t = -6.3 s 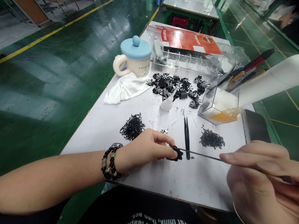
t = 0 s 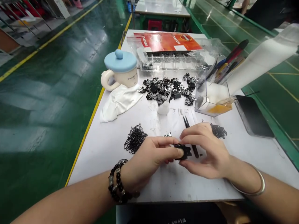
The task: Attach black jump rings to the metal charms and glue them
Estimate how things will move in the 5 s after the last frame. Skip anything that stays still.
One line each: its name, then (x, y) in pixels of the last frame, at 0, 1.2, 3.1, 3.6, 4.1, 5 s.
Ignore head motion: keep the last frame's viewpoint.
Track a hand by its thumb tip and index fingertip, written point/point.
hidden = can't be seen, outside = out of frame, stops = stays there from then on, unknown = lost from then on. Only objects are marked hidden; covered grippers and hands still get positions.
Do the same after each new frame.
black and silver charm: (183, 152) (185, 150) (196, 165) (228, 131) hidden hidden
left hand: (187, 153)/(185, 151) (187, 150)/(186, 152) (185, 163)/(193, 165) (183, 158)/(189, 132) (161, 119)/(164, 113) (157, 124)/(151, 106)

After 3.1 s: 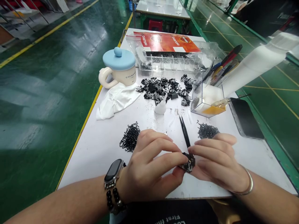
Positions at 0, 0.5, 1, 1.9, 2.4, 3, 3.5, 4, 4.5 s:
black and silver charm: (188, 162) (220, 131) hidden hidden hidden hidden hidden hidden hidden
black and silver charm: hidden hidden hidden (145, 117) (182, 143) (171, 141) (172, 141) (175, 145) (176, 144)
small white glue bottle: (161, 107) (161, 107) (161, 107) (161, 107) (161, 107) (161, 107) (204, 106) (217, 125) (234, 152)
left hand: (178, 161)/(185, 162) (176, 156)/(182, 130) (157, 117)/(159, 111) (152, 122)/(147, 105) (185, 159)/(188, 132) (172, 147)/(171, 135) (173, 149)/(171, 135) (175, 152)/(175, 139) (176, 151)/(175, 138)

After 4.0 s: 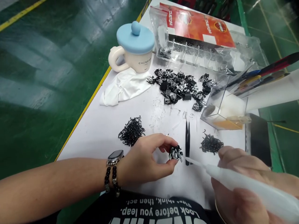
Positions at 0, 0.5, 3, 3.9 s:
black and silver charm: (175, 153) (176, 153) (175, 152) (180, 177)
small white glue bottle: (232, 151) (242, 188) (260, 162) (170, 110)
left hand: (173, 160)/(176, 147) (174, 159)/(177, 146) (175, 161)/(177, 147) (175, 185)/(187, 171)

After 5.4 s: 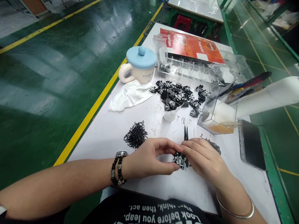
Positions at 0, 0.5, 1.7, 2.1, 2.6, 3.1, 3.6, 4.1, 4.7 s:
black and silver charm: (180, 160) (176, 153) (171, 138) (171, 139) (176, 148) (179, 163) (179, 163) (180, 167) (180, 169)
tiny silver metal piece: hidden (187, 152) (172, 161) (169, 160) (186, 149) (185, 147) (184, 146) (186, 145) (187, 146)
left hand: (180, 170)/(182, 153) (176, 160)/(182, 145) (172, 146)/(170, 132) (173, 147)/(170, 133) (177, 158)/(176, 142) (178, 175)/(182, 155) (176, 176)/(181, 155) (175, 182)/(181, 161) (176, 184)/(184, 163)
right hand: (187, 153)/(177, 149) (187, 156)/(187, 151) (179, 161)/(177, 160) (173, 161)/(170, 160) (189, 147)/(187, 150) (189, 147)/(189, 146) (188, 152)/(186, 148) (188, 150)/(188, 147) (188, 149)/(190, 147)

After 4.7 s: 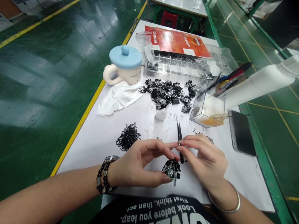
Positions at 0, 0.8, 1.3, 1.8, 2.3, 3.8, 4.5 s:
black and silver charm: (171, 169) (171, 160) (170, 159) (171, 161) (171, 161) (172, 162) (173, 163)
tiny silver metal piece: (179, 144) (179, 156) (176, 156) (177, 158) (177, 158) hidden hidden
left hand: (168, 185)/(174, 163) (169, 170)/(171, 155) (172, 172)/(170, 155) (173, 173)/(171, 155) (172, 171)/(172, 155) (169, 172)/(173, 156) (168, 171)/(174, 157)
right hand: (181, 147)/(182, 145) (182, 158)/(182, 157) (179, 160)/(179, 160) (179, 161)/(179, 160) (181, 162)/(179, 161) (178, 159)/(177, 163) (183, 160)/(182, 163)

